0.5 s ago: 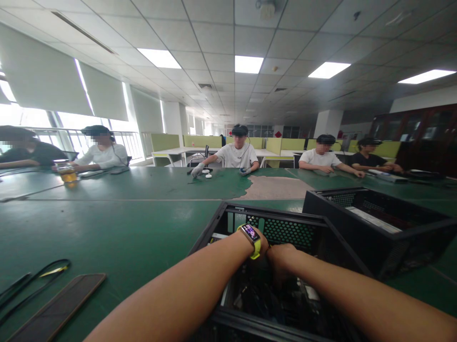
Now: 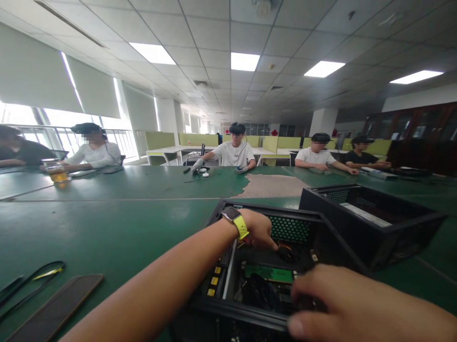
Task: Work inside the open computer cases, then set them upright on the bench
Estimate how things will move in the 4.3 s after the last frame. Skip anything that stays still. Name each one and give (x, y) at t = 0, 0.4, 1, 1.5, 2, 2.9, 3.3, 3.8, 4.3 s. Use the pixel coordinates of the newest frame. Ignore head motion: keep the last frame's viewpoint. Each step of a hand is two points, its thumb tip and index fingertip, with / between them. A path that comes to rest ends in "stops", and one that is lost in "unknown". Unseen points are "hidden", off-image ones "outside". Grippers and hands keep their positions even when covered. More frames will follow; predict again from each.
black open computer case with perforated front: (275, 274) (269, 264) (248, 208) (249, 199) (247, 191) (246, 183) (245, 188) (245, 188) (249, 186)
black open computer case with white-labelled power supply: (370, 224) (370, 224) (370, 224) (370, 224) (370, 224) (370, 224) (370, 224) (370, 224) (357, 218)
green RAM stick with white label: hidden hidden hidden hidden hidden (257, 207) (259, 215) (256, 254) (213, 257)
left hand: (279, 254)/(260, 255) (230, 318)/(222, 285) (241, 220)/(232, 208) (237, 201)/(234, 187) (255, 240)/(247, 224) (261, 219)/(253, 211) (253, 218)/(250, 216) (243, 269)/(243, 269) (206, 278)/(195, 283)

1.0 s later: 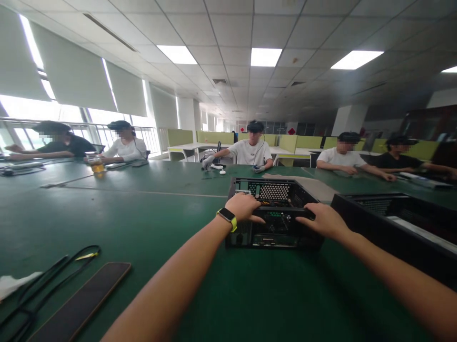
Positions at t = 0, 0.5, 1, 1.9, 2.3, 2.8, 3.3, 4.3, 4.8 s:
black open computer case with perforated front: (273, 214) (273, 203) (269, 194) (268, 185) (267, 189) (270, 189) (277, 187) stops
black open computer case with white-labelled power supply: (403, 237) (403, 237) (403, 237) (403, 237) (403, 237) (403, 237) (423, 239) (337, 301) (337, 301)
green RAM stick with white label: hidden hidden hidden (280, 212) (282, 221) (284, 266) (240, 266) hidden hidden
left hand: (267, 226)/(255, 212) (260, 204)/(257, 189) (279, 248)/(269, 230) (285, 226)/(275, 215) (276, 223)/(271, 221) (269, 281)/(269, 281) (233, 290)/(221, 293) (301, 239)/(302, 238) (325, 274)/(325, 277)
right hand: (299, 219)/(306, 216) (286, 204)/(295, 201) (282, 194)/(290, 192) (278, 172)/(285, 171) (279, 178)/(285, 176) (284, 194)/(291, 186) (375, 209)/(385, 221) (317, 256)/(316, 261) (327, 240)/(331, 249)

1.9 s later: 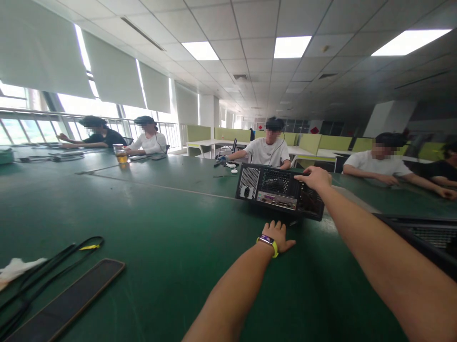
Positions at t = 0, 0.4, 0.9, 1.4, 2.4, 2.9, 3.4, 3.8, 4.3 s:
black open computer case with perforated front: (280, 191) (278, 196) (281, 198) (290, 197) stops
black open computer case with white-labelled power supply: (425, 245) (425, 245) (425, 245) outside outside stops
green RAM stick with white label: (291, 224) (293, 235) (291, 304) (230, 301) hidden hidden (362, 316) hidden hidden
left hand: (297, 243)/(285, 227) (285, 237)/(280, 233) (269, 320)/(269, 319) (216, 336)/(202, 333) (319, 277)/(320, 274) (353, 339)/outside unknown
right hand: (294, 177)/(302, 175) (294, 183)/(302, 182) (299, 203)/(309, 195) (437, 245)/(453, 264) (341, 306)/(338, 310) (356, 280)/(361, 294) (385, 328)/(367, 313) (349, 334)/(337, 319) (338, 306)/(332, 292)

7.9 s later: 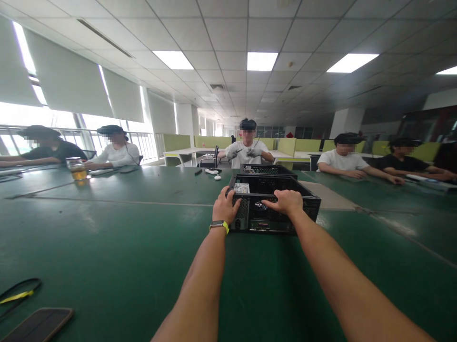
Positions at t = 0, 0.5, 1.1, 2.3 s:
right hand: (264, 200)/(278, 199) (264, 199)/(278, 200) (264, 197)/(276, 195) (266, 197)/(279, 188)

